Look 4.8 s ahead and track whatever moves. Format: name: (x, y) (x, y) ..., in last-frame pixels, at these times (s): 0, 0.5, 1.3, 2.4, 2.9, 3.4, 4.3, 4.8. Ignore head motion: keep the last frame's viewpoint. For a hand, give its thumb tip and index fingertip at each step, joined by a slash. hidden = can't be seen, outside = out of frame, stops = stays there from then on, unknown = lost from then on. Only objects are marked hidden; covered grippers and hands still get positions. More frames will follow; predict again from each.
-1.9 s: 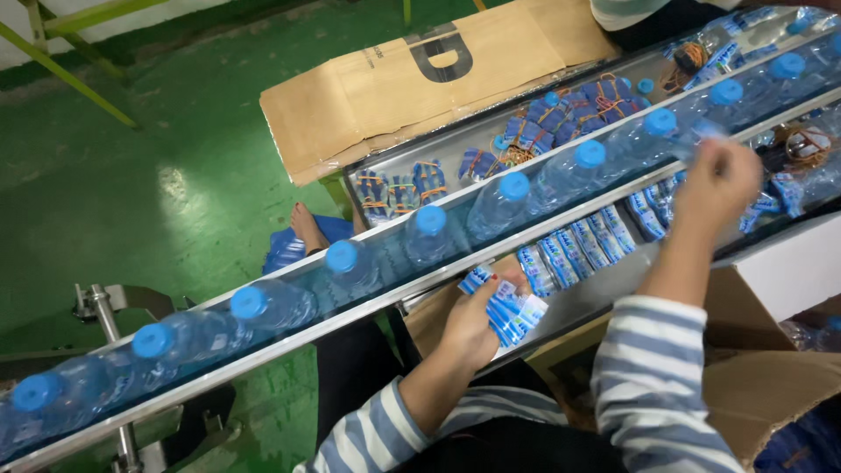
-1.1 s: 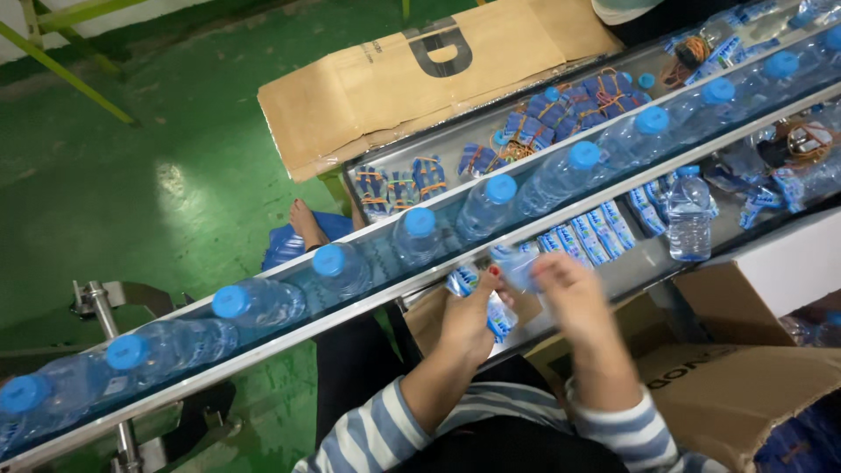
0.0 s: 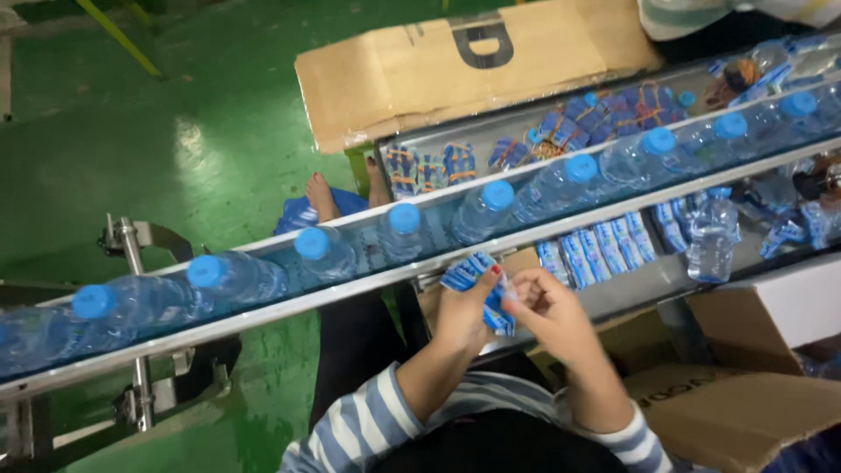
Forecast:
bunch of blue sleeve labels: (484, 289) (487, 314) (484, 324) (435, 339) (443, 335) (441, 338) (415, 330) (406, 337)
blue sleeve label: (505, 290) (646, 207) (641, 164) hidden hidden hidden hidden hidden
blue sleeve label: hidden hidden hidden (724, 136) (638, 173) (571, 192) hidden hidden
left hand: (496, 269)/(489, 270) (495, 282)/(496, 284) (476, 285)/(492, 288) (427, 292)/(436, 310) (437, 289)/(444, 306) (436, 293)/(439, 305) (416, 304)/(427, 302) (407, 313)/(408, 303)
right hand: (506, 302)/(510, 288) (676, 206)/(670, 204) (605, 177)/(681, 141) (730, 143)/(721, 161) (619, 165)/(647, 177) (551, 187)/(582, 164) (442, 350)/(440, 316) (436, 322)/(434, 319)

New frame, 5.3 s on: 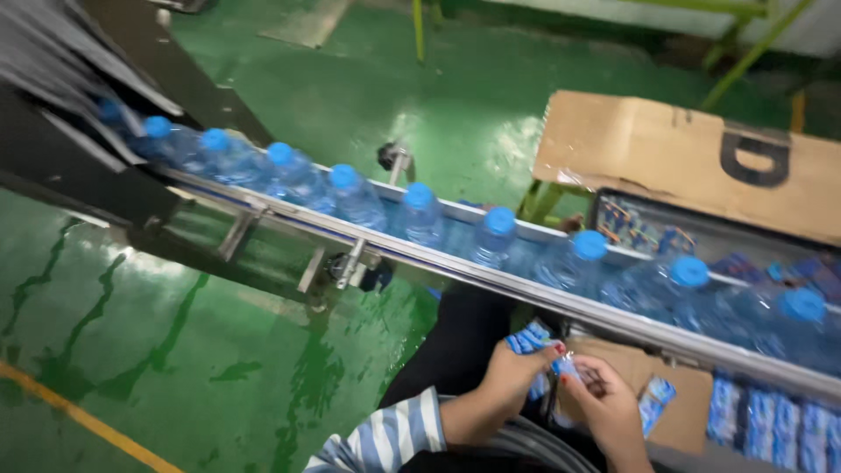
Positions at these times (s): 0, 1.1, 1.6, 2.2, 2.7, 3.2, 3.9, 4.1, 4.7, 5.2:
bunch of blue sleeve labels: (534, 355) (536, 369) (538, 364) (554, 368) (550, 368) (548, 369) (552, 373) (549, 368) (558, 382) (554, 388)
blue sleeve label: (564, 365) (704, 305) hidden hidden hidden hidden hidden hidden hidden hidden
blue sleeve label: hidden hidden hidden hidden hidden (579, 374) (809, 331) hidden hidden hidden
blue sleeve label: hidden hidden hidden hidden hidden hidden hidden hidden (579, 390) outside
left hand: (561, 350)/(557, 344) (537, 335)/(555, 341) (544, 329)/(556, 333) (552, 331)/(576, 339) (554, 334)/(569, 346) (568, 345)/(562, 361) (559, 345)/(571, 350) (569, 350)/(569, 354) (581, 368)/(570, 364) (560, 352)/(582, 366)
right hand: (567, 378)/(569, 363) (673, 306)/(754, 277) (608, 304)/(694, 270) outside/(840, 363) (645, 321)/(755, 294) (599, 389)/(600, 384) (750, 324)/outside (701, 380)/(727, 378) (584, 390)/(585, 383) outside

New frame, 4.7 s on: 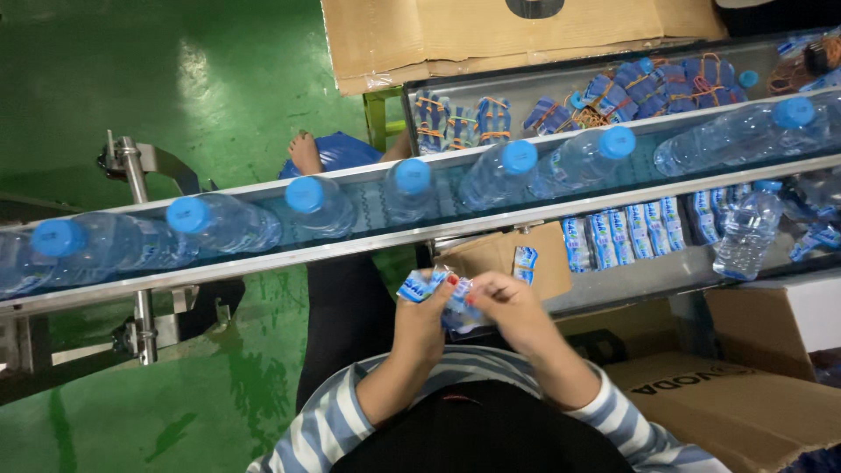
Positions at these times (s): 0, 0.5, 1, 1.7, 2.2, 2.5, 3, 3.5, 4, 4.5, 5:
bunch of blue sleeve labels: (442, 298) (442, 304) (440, 307) (445, 313) (447, 317) (493, 292) (467, 279) (474, 299) (457, 286) (444, 284) (444, 289)
blue sleeve label: (460, 297) (719, 125) hidden hidden hidden hidden hidden hidden hidden hidden hidden
blue sleeve label: hidden hidden hidden (573, 231) (584, 239) (525, 272) hidden hidden hidden hidden hidden
blue sleeve label: hidden hidden hidden hidden hidden hidden hidden hidden (486, 283) (472, 289) (590, 157)
left hand: (455, 275)/(446, 275) (432, 270)/(457, 270) (437, 274)/(454, 272) (448, 279)/(460, 278) (457, 282)/(466, 283) (504, 249)/(518, 271) (497, 277)/(491, 260) (493, 270)/(497, 286) (479, 259)/(476, 262) (472, 266)/(463, 266) (446, 252)/(453, 258)
right hand: (462, 298)/(461, 290) (710, 135)/(726, 146) (648, 185)/(700, 165) (578, 255)/(577, 250) (605, 245)/(606, 240) (547, 277)/(548, 277) (582, 268)/(584, 258) (576, 264)/(573, 266) (480, 290)/(495, 282) (479, 290)/(478, 284) (567, 154)/(598, 166)

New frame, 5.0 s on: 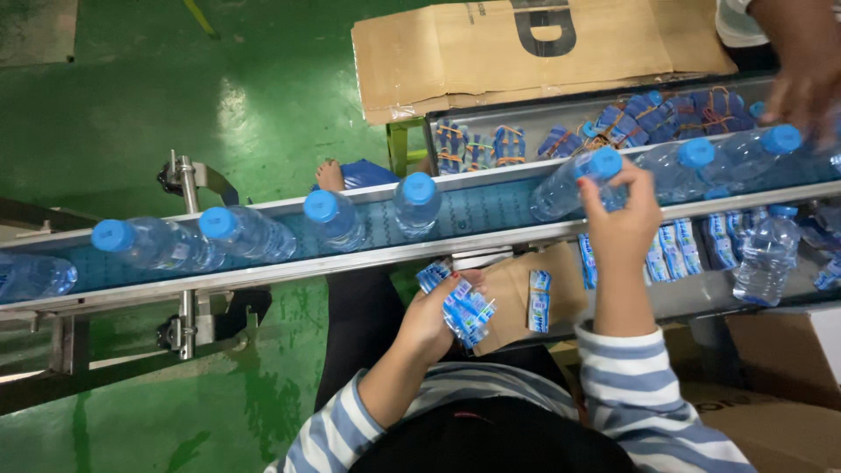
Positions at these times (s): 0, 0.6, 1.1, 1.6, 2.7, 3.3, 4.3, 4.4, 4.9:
bunch of blue sleeve labels: (460, 306) (459, 308) (469, 307) (467, 306) (462, 302) (475, 304) stops
blue sleeve label: (602, 181) (523, 204) hidden hidden hidden hidden hidden hidden hidden
blue sleeve label: hidden hidden (665, 186) (655, 166) hidden hidden hidden hidden hidden
blue sleeve label: hidden hidden hidden hidden (486, 295) (606, 184) hidden hidden hidden
blue sleeve label: hidden hidden hidden hidden hidden hidden (577, 186) (567, 187) (503, 198)
left hand: (463, 270)/(470, 277) (458, 279)/(470, 277) (477, 278)/(474, 278) (470, 279)/(470, 278) (480, 277)/(476, 277) (471, 271)/(484, 267) (472, 270)/(484, 266) (471, 266)/(483, 262) (468, 268)/(478, 262)
right hand: (579, 179)/(609, 190) (498, 227)/(573, 159) (649, 210)/(657, 210) (647, 178)/(673, 153) (494, 295)/(493, 288) (573, 197)/(641, 158) (546, 194)/(610, 161) (538, 197)/(604, 154) (477, 222)/(529, 150)

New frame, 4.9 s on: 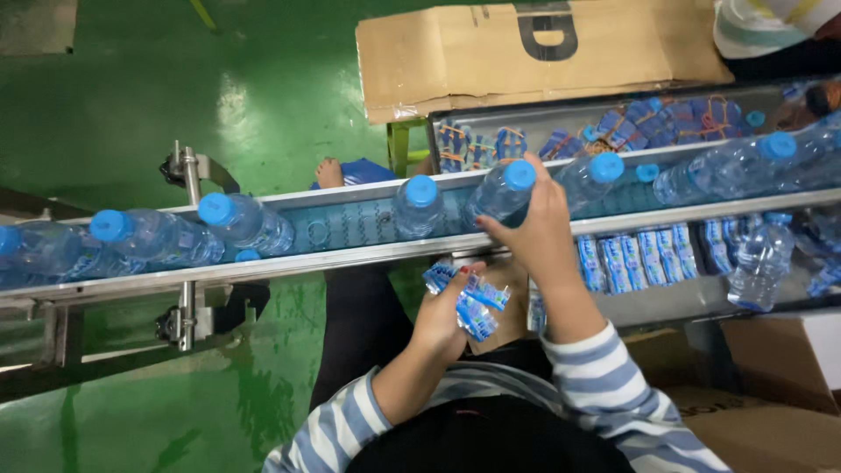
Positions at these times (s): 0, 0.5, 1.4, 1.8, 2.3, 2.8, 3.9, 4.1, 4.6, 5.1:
bunch of blue sleeve labels: (470, 300) (455, 301) (456, 303) (470, 301) (471, 300) (463, 294) (444, 288) (468, 299) (468, 311) (442, 294)
blue sleeve label: hidden hidden (524, 277) (635, 178) (560, 189) hidden hidden hidden hidden hidden
blue sleeve label: hidden hidden hidden hidden hidden hidden (465, 303) (486, 298) (520, 262) (543, 168)
left hand: (468, 268)/(478, 262) (457, 263)/(467, 264) (456, 268)/(470, 265) (464, 269)/(478, 264) (472, 271)/(474, 270) (472, 264)/(469, 267) (459, 261)/(459, 266) (476, 268)/(475, 283) (470, 267)/(482, 276) (440, 263)/(436, 280)
right hand: (478, 222)/(532, 152) (557, 226)/(558, 232) (539, 287)/(540, 270) (621, 186)/(655, 185) (532, 211)/(595, 145) (497, 289)/(489, 276) (470, 295)/(475, 281) (493, 293)/(493, 286) (543, 252)/(536, 265) (533, 189)/(532, 195)

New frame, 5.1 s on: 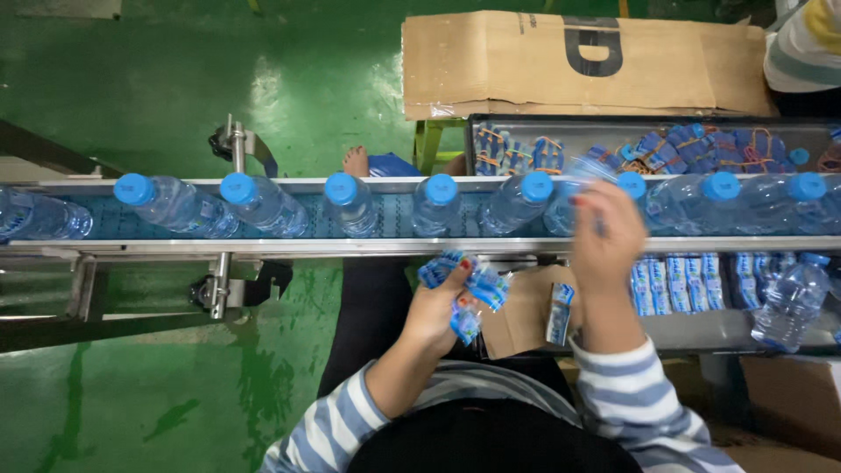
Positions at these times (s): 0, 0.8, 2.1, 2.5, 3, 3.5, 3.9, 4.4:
bunch of blue sleeve labels: (465, 292) (421, 287) (463, 295) (489, 309) (483, 297) (481, 303) (480, 304) (493, 304)
blue sleeve label: hidden hidden (493, 300) (694, 175) hidden hidden hidden hidden
blue sleeve label: hidden hidden hidden hidden hidden (531, 290) (691, 177) (585, 202)
left hand: (467, 261)/(461, 278) (437, 261)/(432, 277) (490, 268)/(481, 282) (487, 274)/(508, 272) (488, 273)/(488, 276) (499, 276)/(499, 292) (480, 278)/(497, 280) (496, 271)/(511, 278)
right hand: (575, 196)/(572, 203) (451, 283)/(467, 257) (494, 294)/(497, 288) (697, 201)/(686, 201) (545, 285)/(573, 252) (552, 299)/(549, 294) (696, 191)/(685, 196) (560, 202)/(635, 148)

